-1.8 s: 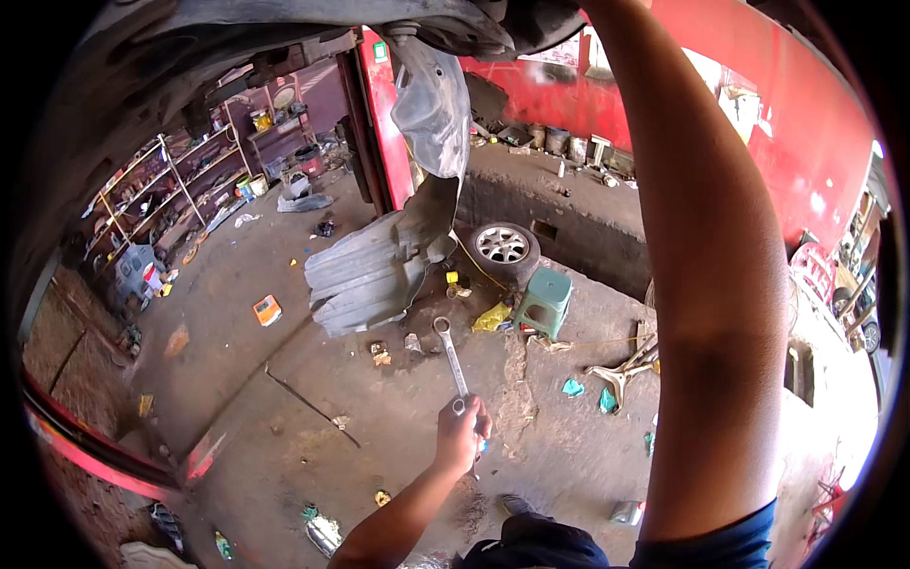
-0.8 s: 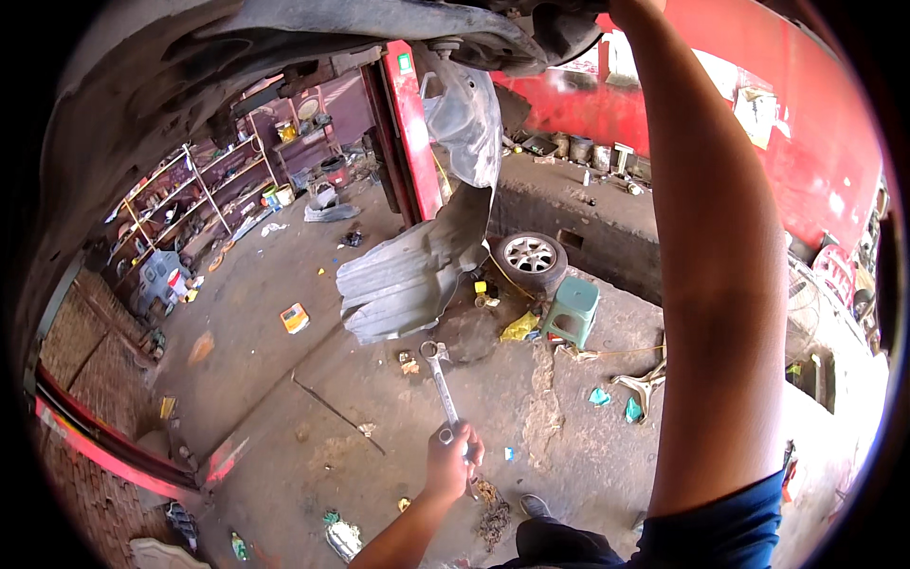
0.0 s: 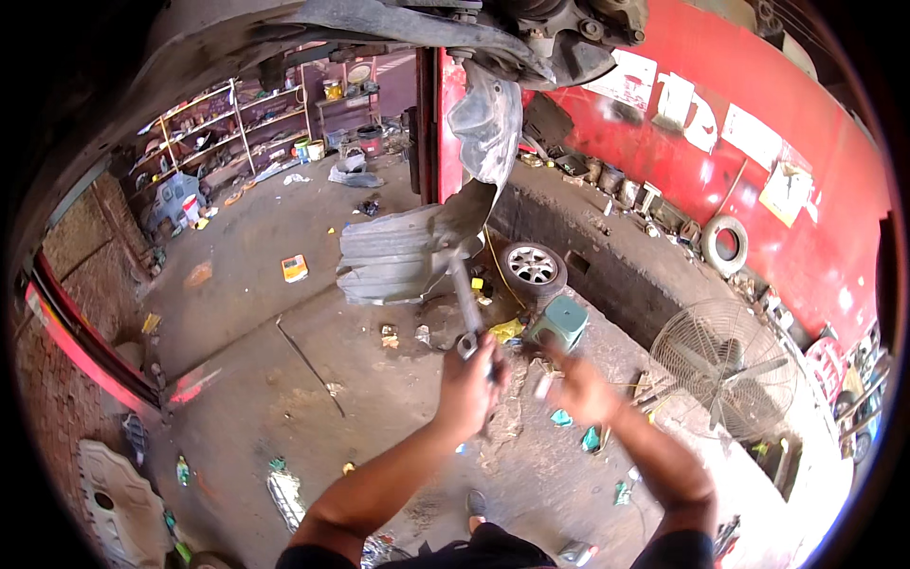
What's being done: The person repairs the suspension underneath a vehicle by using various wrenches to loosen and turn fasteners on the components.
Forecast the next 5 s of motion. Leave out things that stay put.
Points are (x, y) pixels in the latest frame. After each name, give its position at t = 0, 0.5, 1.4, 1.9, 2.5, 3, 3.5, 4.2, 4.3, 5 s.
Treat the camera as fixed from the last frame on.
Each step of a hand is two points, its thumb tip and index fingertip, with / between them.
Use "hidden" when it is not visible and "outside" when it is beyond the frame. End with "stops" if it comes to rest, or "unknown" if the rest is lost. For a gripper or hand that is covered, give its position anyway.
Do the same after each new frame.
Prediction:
long silver ring wrench: (466, 302) (616, 82) (599, 57) (609, 48) (605, 46) (606, 49) (602, 51) (601, 53) (605, 53) (608, 66)
long steel combination wrench: (547, 370) (687, 251) (703, 138) (717, 102) (711, 117) (717, 121) (709, 126) (706, 127) (707, 127) (697, 133)
smaller silver ring wrench: (478, 384) (655, 123) (633, 76) (663, 153) (652, 145) (661, 149) (656, 154) (618, 87) (621, 86) hidden
left hand: (487, 331)/(496, 354) (658, 112)/(677, 142) (636, 66)/(651, 81) (647, 48)/(659, 67) (648, 54)/(656, 66) (642, 55)/(657, 71) (634, 56)/(649, 71) (637, 73)/(642, 99) (639, 75)/(637, 97) (668, 11)/(666, 0)
right hand: (536, 380)/(535, 341) (676, 265)/(668, 265) (728, 162)/(738, 187) (741, 122)/(757, 142) (745, 153)/(761, 181) (747, 150)/(756, 174) (741, 160)/(752, 190) (739, 162)/(754, 193) (738, 161)/(754, 193) (729, 168)/(740, 194)

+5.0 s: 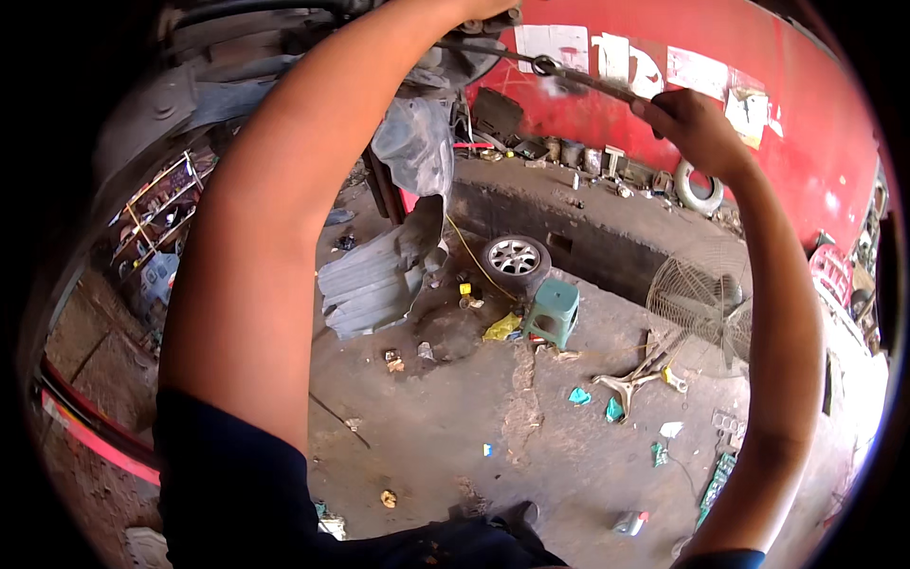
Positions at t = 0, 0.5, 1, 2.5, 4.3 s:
long steel combination wrench: (597, 84) (599, 68) (595, 65) hidden hidden
right hand: (638, 107)/(662, 129) (635, 85)/(670, 114) (631, 81)/(672, 116) (633, 89)/(688, 120) (605, 114)/(615, 92)

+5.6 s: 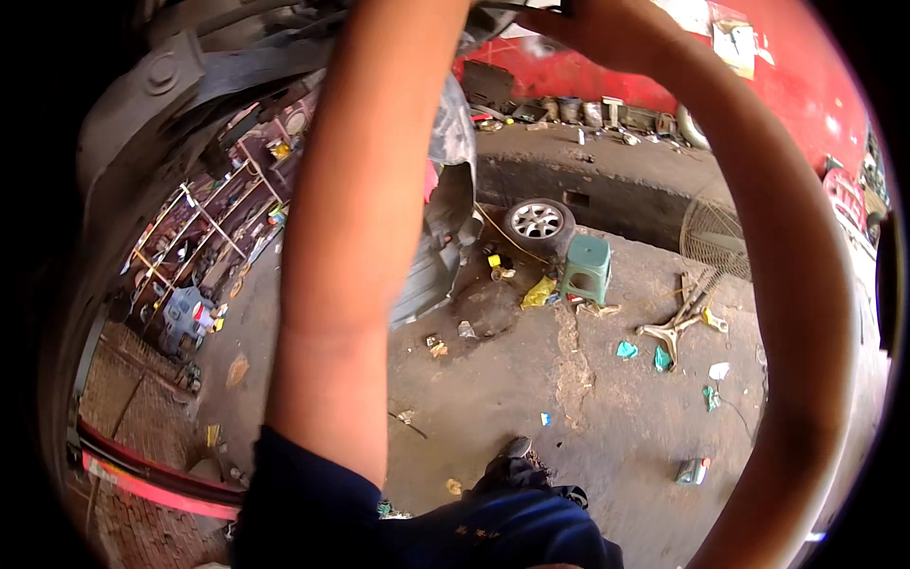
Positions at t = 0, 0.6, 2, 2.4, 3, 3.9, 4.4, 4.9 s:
long silver ring wrench: (509, 7) (490, 1) (597, 315) (586, 321) (608, 333) (524, 318) (556, 318) (537, 315)
long steel combination wrench: hidden (460, 397) (558, 418) (555, 410) (540, 412) (478, 349) (494, 341) (480, 329)
right hand: (528, 23)/(590, 31) (525, 10)/(559, 20) (592, 367)/(591, 385) (577, 365)/(567, 378) (596, 389)/(595, 377) (539, 342)/(543, 337) (568, 336)/(574, 338) (552, 331)/(556, 336)

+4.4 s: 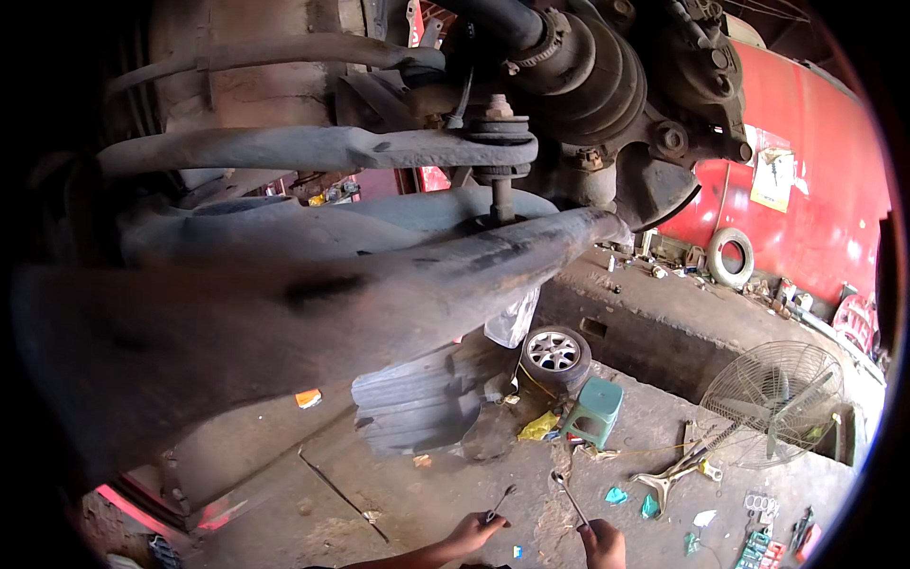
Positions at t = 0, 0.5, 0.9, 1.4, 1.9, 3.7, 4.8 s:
long silver ring wrench: (574, 506) (555, 499) (556, 495) (562, 493) (564, 499) hidden hidden
long steel combination wrench: (498, 505) (484, 487) (488, 489) (491, 487) (491, 501) (375, 558) (518, 509)
smaller silver ring wrench: hidden hidden hidden hidden hidden outside (517, 535)
left hand: (503, 520)/(508, 526) (489, 503)/(493, 510) (491, 506)/(496, 510) (494, 503)/(498, 510) (496, 516)/(499, 522) (384, 552)/(387, 563) (536, 510)/(531, 524)
right hand: (583, 529)/(586, 526) (567, 521)/(568, 521) (568, 516)/(568, 516) (572, 516)/(573, 517) (573, 523)/(577, 521) (407, 6)/(416, 54) (735, 325)/(720, 313)

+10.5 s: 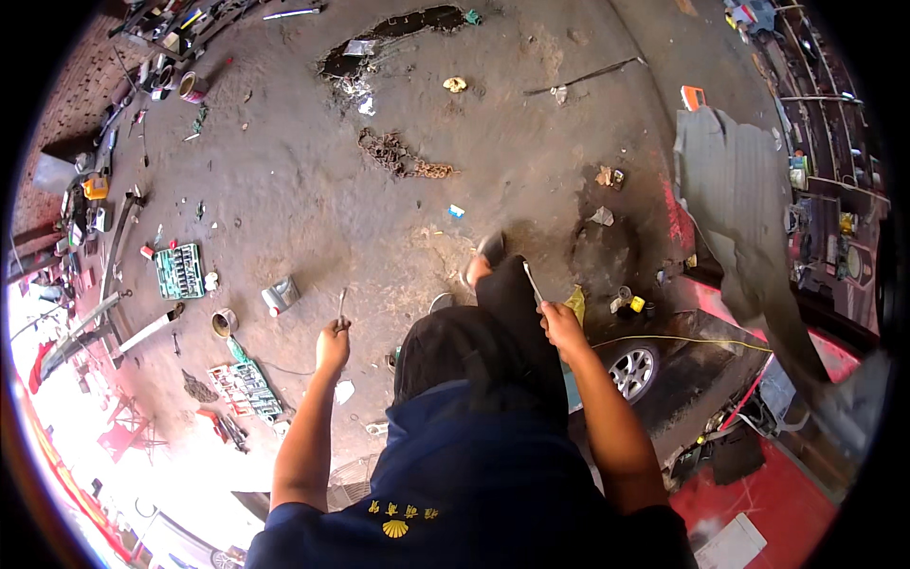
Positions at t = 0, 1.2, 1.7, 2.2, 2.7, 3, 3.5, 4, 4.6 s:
long silver ring wrench: (535, 289) (670, 50) hidden hidden hidden hidden hidden hidden hidden
long steel combination wrench: (341, 310) (593, 29) (683, 99) (691, 99) (724, 105) (749, 116) (763, 130) hidden hidden
left hand: (347, 321)/(348, 324) (591, 27)/(583, 32) (683, 91)/(674, 94) (693, 88)/(682, 92) (728, 92)/(714, 95) (752, 101)/(736, 100) (767, 116)/(749, 110) unknown
right hand: (545, 301)/(539, 311) (659, 50)/(647, 54) unknown

